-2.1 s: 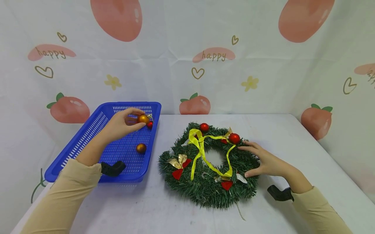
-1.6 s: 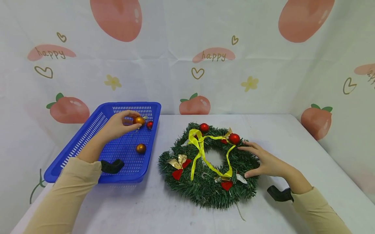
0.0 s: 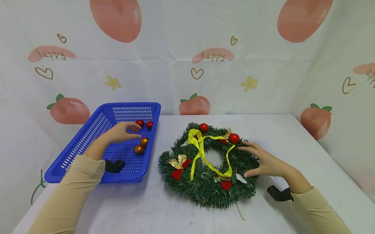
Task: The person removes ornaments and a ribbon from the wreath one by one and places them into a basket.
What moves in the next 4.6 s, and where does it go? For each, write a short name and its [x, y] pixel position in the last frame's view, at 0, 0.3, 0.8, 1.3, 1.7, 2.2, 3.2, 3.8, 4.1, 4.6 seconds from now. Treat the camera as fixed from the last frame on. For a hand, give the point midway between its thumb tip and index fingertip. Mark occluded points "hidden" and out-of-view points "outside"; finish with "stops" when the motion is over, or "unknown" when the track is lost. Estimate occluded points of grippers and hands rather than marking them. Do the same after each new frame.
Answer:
red ball ornament: [234, 138] [234, 138] [234, 138] [234, 138] [234, 138] [234, 138] [234, 138] [233, 138] [230, 138] [220, 140]
left hand: [137, 134] [141, 127] [173, 130] [204, 139] [221, 139] [235, 134] [234, 138] [232, 139] [228, 139] [218, 141]

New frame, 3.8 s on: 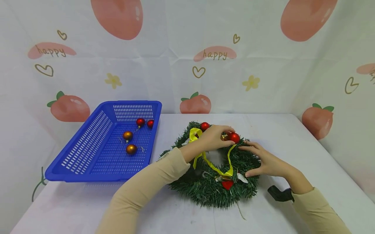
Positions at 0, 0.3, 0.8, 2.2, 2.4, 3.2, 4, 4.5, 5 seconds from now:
red ball ornament: [234, 138] [231, 137] [222, 140] [196, 143] [192, 142] [167, 120] [151, 116] [145, 117] [141, 123]
left hand: [233, 139] [230, 138] [220, 141] [193, 144] [190, 142] [162, 121] [144, 115] [139, 117] [136, 125]

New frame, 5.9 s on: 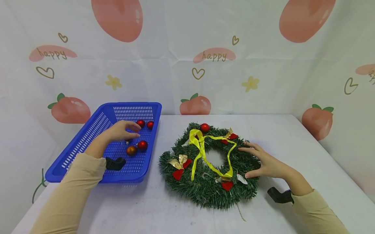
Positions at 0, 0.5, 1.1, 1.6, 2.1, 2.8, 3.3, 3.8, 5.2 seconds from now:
red ball ornament: [204, 128] [204, 128] [204, 128] [204, 128] [204, 128] [205, 127] [204, 128] [205, 126] [196, 127]
left hand: [136, 134] [154, 122] [190, 123] [201, 120] [204, 120] [206, 124] [205, 127] [206, 126] [195, 127]

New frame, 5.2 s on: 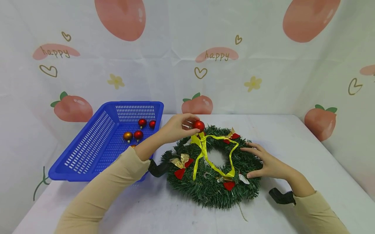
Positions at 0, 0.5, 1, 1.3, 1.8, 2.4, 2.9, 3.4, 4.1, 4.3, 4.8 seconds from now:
red ball ornament: [199, 126] [194, 130] [188, 128] [183, 127] [174, 125] [164, 122] [152, 118] [142, 118] [135, 127] [133, 128] [132, 130]
left hand: [197, 127] [192, 130] [186, 129] [181, 127] [172, 125] [160, 122] [147, 118] [138, 117] [132, 127] [130, 129] [128, 131]

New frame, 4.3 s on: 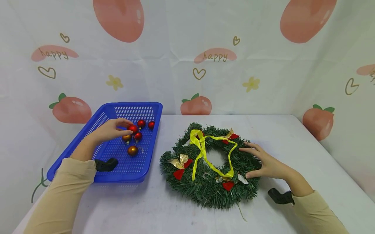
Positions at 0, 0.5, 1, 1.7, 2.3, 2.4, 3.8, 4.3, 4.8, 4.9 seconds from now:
red ball ornament: [132, 129] [131, 131] [135, 143] stops
left hand: [129, 130] [127, 132] [130, 129] [169, 132] [197, 143] [198, 143] [206, 138] [202, 141] [201, 135] [201, 134]

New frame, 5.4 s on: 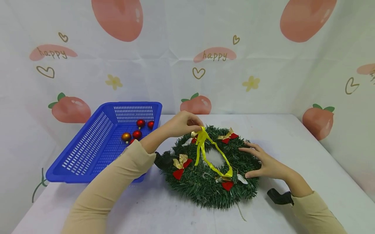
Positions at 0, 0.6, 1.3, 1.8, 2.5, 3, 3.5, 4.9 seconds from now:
yellow ribbon: [203, 144] [205, 141] [204, 137] [197, 132] [189, 124] [182, 119] [169, 114] [124, 111]
left hand: [200, 130] [199, 121] [194, 111] [189, 102] [179, 92] [169, 86] [152, 79] [97, 75]

